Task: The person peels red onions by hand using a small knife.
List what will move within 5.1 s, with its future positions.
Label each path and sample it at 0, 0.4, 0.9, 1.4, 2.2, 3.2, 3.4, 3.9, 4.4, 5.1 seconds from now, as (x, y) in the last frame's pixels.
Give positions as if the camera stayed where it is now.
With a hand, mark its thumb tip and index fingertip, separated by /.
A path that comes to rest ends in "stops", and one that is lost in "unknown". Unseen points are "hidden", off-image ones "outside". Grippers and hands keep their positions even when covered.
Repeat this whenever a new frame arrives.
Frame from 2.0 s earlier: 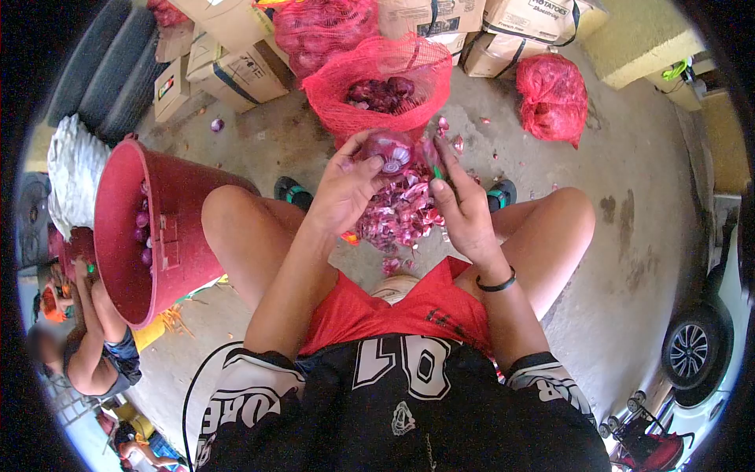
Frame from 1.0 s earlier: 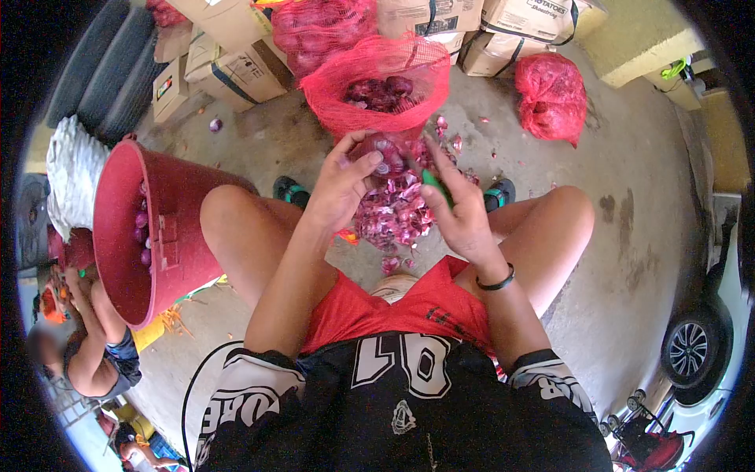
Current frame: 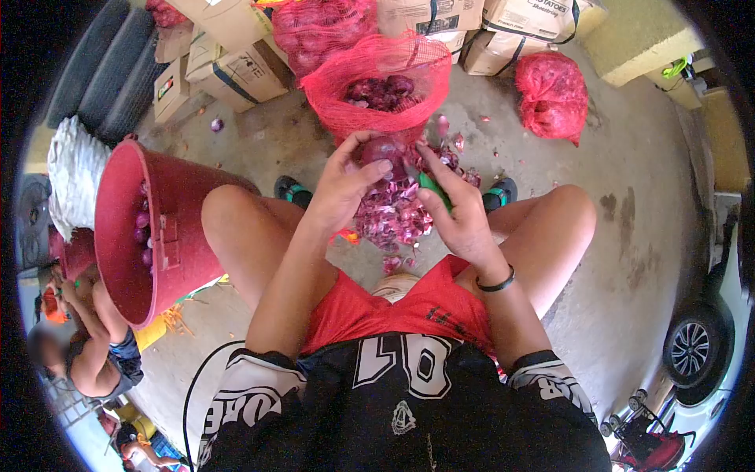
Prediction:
pinkish red onion: hidden hidden hidden hidden hidden hidden (370, 83) (377, 141) (385, 149) (388, 151)
green utility knife: (429, 184) (430, 180) (424, 184) (445, 168) (450, 162) (462, 166) (449, 159) (408, 174) (418, 177) (420, 177)
left hand: (385, 165)/(381, 137) (384, 164)/(380, 137) (384, 163)/(381, 139) (385, 175)/(388, 138) (349, 67)/(353, 60) (409, 119)/(417, 99) (381, 101)/(374, 61) (386, 174)/(371, 118) (392, 177)/(383, 129) (390, 176)/(384, 134)
right hand: (421, 191)/(427, 146) (422, 188)/(426, 144) (420, 190)/(418, 150) (441, 174)/(441, 144) (445, 168)/(445, 144) (454, 170)/(457, 148) (448, 172)/(447, 144) (408, 185)/(416, 141) stops

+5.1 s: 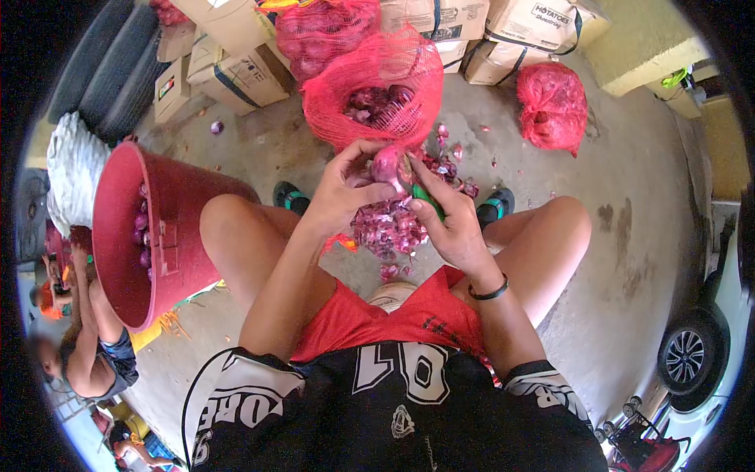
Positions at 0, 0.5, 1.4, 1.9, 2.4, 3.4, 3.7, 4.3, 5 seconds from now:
pinkish red onion: (392, 168) (395, 177) (384, 174) (381, 179) (381, 180) (387, 165) (391, 166) (391, 169) (388, 182)
green utility knife: (422, 195) (425, 190) (437, 216) (438, 216) (440, 216) (425, 189) (420, 191) (421, 185) (456, 173)
left hand: (393, 193)/(387, 150) (394, 185)/(393, 162) (389, 189)/(391, 153) (384, 196)/(389, 158) (381, 198)/(388, 162) (390, 176)/(380, 148) (396, 177)/(384, 152) (394, 181)/(382, 146) (377, 201)/(380, 151)
right hand: (413, 204)/(416, 159) (417, 197)/(418, 163) (439, 195)/(418, 176) unknown

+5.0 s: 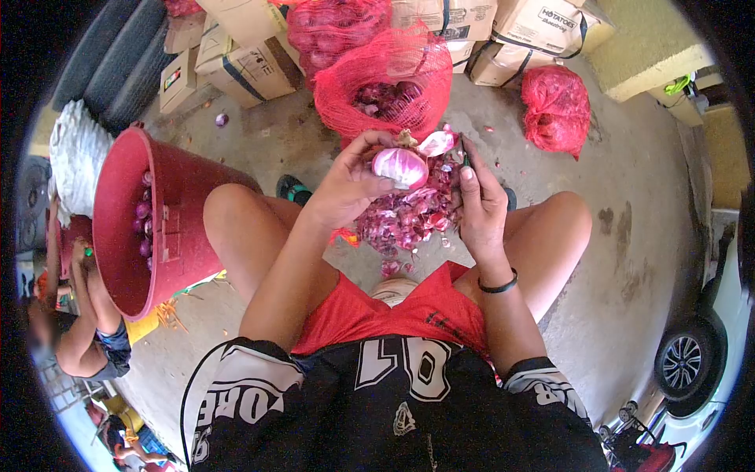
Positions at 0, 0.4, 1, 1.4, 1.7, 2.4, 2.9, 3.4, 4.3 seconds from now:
green utility knife: (466, 163) (484, 163) (432, 184) (432, 181) (447, 169) (432, 180) (432, 178) (449, 168) (442, 168)
left hand: (389, 186)/(392, 139) (387, 175)/(385, 132) (402, 169)/(388, 140) (403, 170)/(391, 142) (404, 175)/(395, 143) (406, 173)/(394, 143) (405, 176)/(394, 142) (405, 188)/(398, 146) (402, 174)/(390, 139)
right hand: (462, 171)/(460, 146) (483, 163)/(486, 137) (425, 191)/(439, 144) (425, 188)/(432, 148) (442, 175)/(447, 140) (425, 190)/(432, 147) (431, 187)/(431, 151) (449, 175)/(443, 150) (439, 177)/(441, 149)

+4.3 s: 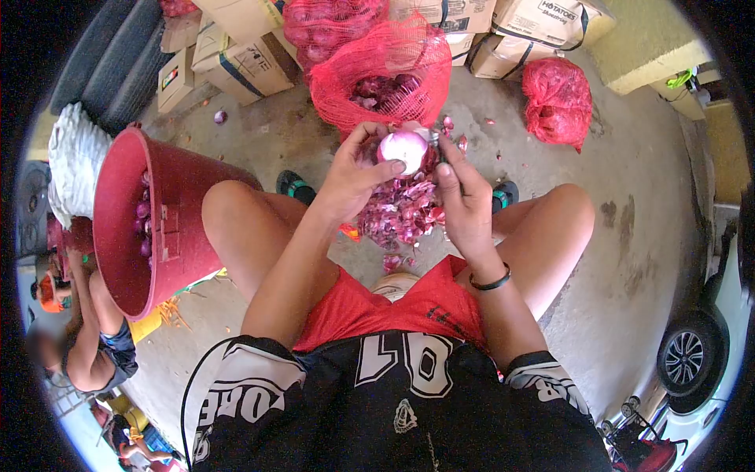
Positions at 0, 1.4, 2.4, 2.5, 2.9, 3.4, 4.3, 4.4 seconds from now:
green utility knife: (441, 162) (426, 175) (462, 156) (467, 156) (429, 172) (432, 165) (429, 167) (425, 168)
left hand: (400, 168)/(388, 133) (400, 159)/(383, 130) (390, 168)/(385, 123) (388, 165)/(381, 121) (406, 162)/(387, 133) (404, 159)/(385, 130) (397, 152)/(381, 128) (398, 152)/(382, 129)
right hand: (438, 170)/(440, 142) (417, 181)/(431, 135) (460, 158)/(455, 132) (466, 154)/(464, 128) (421, 175)/(441, 130) (429, 168)/(432, 134) (425, 175)/(442, 130) (419, 174)/(437, 128)

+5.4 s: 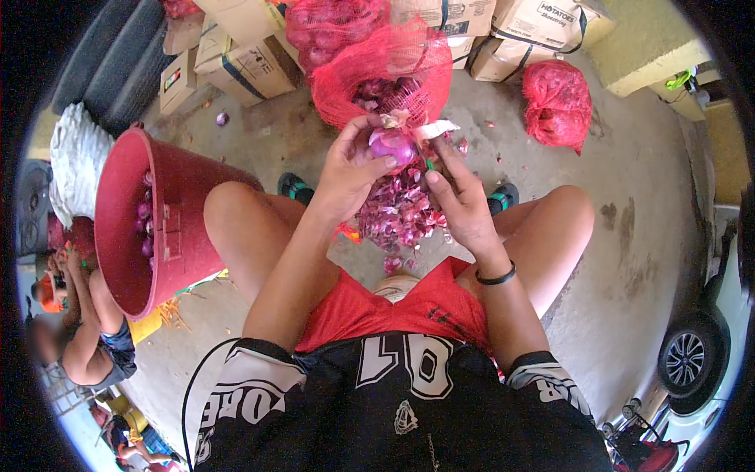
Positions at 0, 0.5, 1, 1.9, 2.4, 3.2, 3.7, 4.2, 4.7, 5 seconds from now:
pinkish red onion: (392, 146) (391, 150) (391, 141) (397, 159) (393, 145) (399, 150) (419, 167) (417, 165) (421, 173) (416, 166)
green utility knife: (429, 165) (457, 184) (427, 167) (467, 155) (425, 172) (475, 189) (469, 173) (469, 176) (475, 179) (479, 180)
left hand: (396, 161)/(384, 118) (387, 161)/(385, 119) (397, 153)/(381, 118) (383, 152)/(402, 131) (391, 145)/(388, 124) (384, 152)/(398, 123) (409, 176)/(411, 137) (400, 163)/(414, 140) (416, 177)/(418, 156) (399, 164)/(405, 144)
right hand: (429, 176)/(433, 145) (456, 158)/(446, 131) (424, 178)/(432, 153) (469, 149)/(468, 127) (423, 179)/(432, 142) (481, 149)/(474, 122) (452, 157)/(447, 164) (469, 152)/(456, 157) (483, 146)/(467, 149) (498, 144)/(473, 125)

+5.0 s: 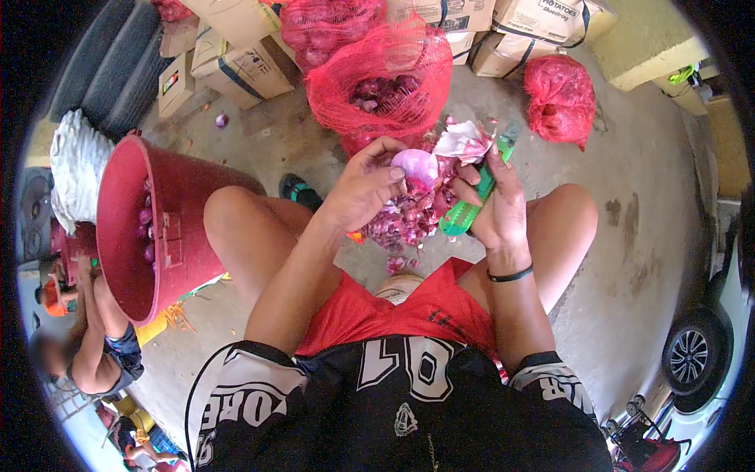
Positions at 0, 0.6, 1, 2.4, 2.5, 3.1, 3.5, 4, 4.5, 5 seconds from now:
pinkish red onion: (414, 171) (393, 139) (398, 150) (387, 128) (395, 125) (416, 109) (413, 121) (405, 119) (401, 123) (406, 118)
green utility knife: (479, 185) (458, 171) (435, 173) (447, 153) (447, 153) (438, 136) (445, 150) stops
left hand: (397, 170)/(403, 148) (363, 133)/(382, 121) (404, 170)/(393, 138) (367, 125)/(375, 100) (382, 131)/(384, 100) (422, 137)/(401, 87) (402, 128)/(398, 96) (399, 130)/(395, 95) (387, 131)/(393, 96) (394, 124)/(397, 97)
right hand: (499, 148)/(473, 128) (445, 168)/(455, 143) (425, 180)/(432, 137) (447, 166)/(448, 144) (446, 166)/(447, 139) (433, 146)/(445, 106) (437, 160)/(448, 109) (432, 163)/(441, 113) stops

